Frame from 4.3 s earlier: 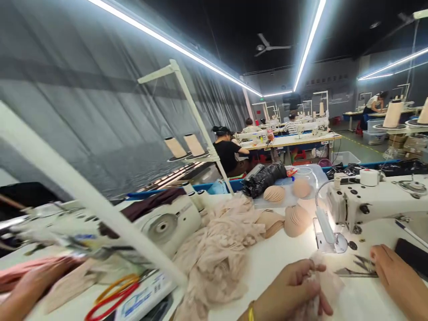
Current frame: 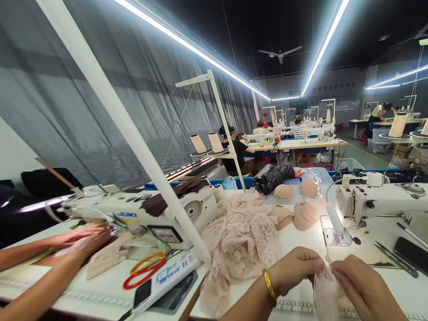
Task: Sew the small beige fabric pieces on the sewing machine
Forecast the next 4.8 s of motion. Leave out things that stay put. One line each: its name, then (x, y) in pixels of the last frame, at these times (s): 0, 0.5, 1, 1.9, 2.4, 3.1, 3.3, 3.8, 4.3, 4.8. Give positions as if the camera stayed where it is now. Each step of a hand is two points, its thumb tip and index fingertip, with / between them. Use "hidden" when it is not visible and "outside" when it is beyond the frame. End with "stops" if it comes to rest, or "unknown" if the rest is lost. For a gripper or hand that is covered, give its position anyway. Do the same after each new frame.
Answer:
beige lace fabric piece: (326, 292) (325, 287) (326, 282) (327, 274) (327, 276) (345, 288) (346, 289) (335, 282) (311, 241) (317, 239)
beige foam bra cup: hidden hidden hidden hidden (311, 188) (317, 266) (328, 282) (329, 279) (321, 259) (332, 251)
left hand: (329, 266)/(317, 278) (324, 252)/(311, 274) (311, 226)/(305, 231) (319, 218)/(317, 214) (327, 197)/(323, 193) (318, 275)/(313, 266) (331, 309)/(318, 289) (330, 289)/(316, 273) (326, 284)/(319, 281) (329, 255)/(327, 261)

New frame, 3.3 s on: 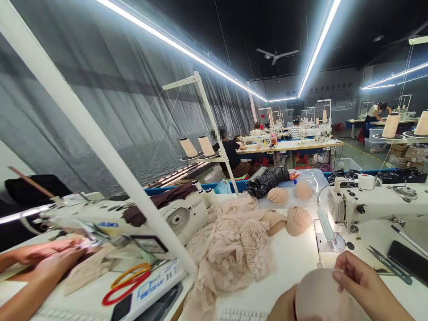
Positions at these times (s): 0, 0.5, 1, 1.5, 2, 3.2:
beige lace fabric piece: (338, 303) (325, 297) (304, 248) (311, 246) (311, 247) (327, 256)
beige foam bra cup: (320, 294) (319, 293) (314, 268) (325, 258) (329, 261) (332, 262)
left hand: outside/(310, 302) (319, 305)/(306, 286) (319, 294)/(312, 291) (323, 263)/(320, 270) (333, 267)/(328, 263) (330, 249)/(326, 251)
right hand: (335, 272)/(339, 281) (333, 276)/(331, 284) (328, 266)/(322, 271) (345, 266)/(334, 270) (348, 263)/(332, 262) (352, 260)/(336, 255)

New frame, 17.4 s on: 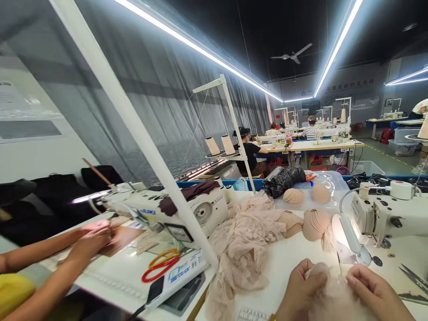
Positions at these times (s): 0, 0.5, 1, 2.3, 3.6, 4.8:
beige lace fabric piece: (332, 294) (329, 291) (326, 287) (360, 296) (317, 240) (321, 253)
beige foam bra cup: hidden hidden (295, 206) (335, 287) (328, 247) (352, 269)
left hand: (326, 277)/(311, 279) (286, 209)/(283, 206) (293, 205)/(294, 211) (341, 281)/(325, 267) (320, 266)/(317, 264) (347, 276)/(343, 281)

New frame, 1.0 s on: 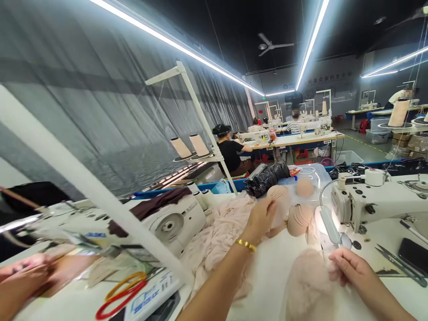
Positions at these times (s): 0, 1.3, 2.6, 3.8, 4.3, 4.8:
beige lace fabric piece: (311, 284) (340, 292) (301, 238) (307, 248) (311, 250) (309, 251)
beige foam bra cup: (278, 205) (317, 287) (311, 244) (336, 260) (341, 260) (342, 259)
left hand: (276, 205)/(278, 210) (323, 280)/(307, 267) (305, 263)/(301, 263) (332, 267)/(328, 273) (333, 265)/(331, 271) (337, 265)/(337, 268)
right hand: (334, 253)/(331, 270) (342, 259)/(336, 272) (341, 256)/(321, 254) (354, 262)/(339, 265) (358, 270)/(347, 279) (359, 270)/(346, 272)

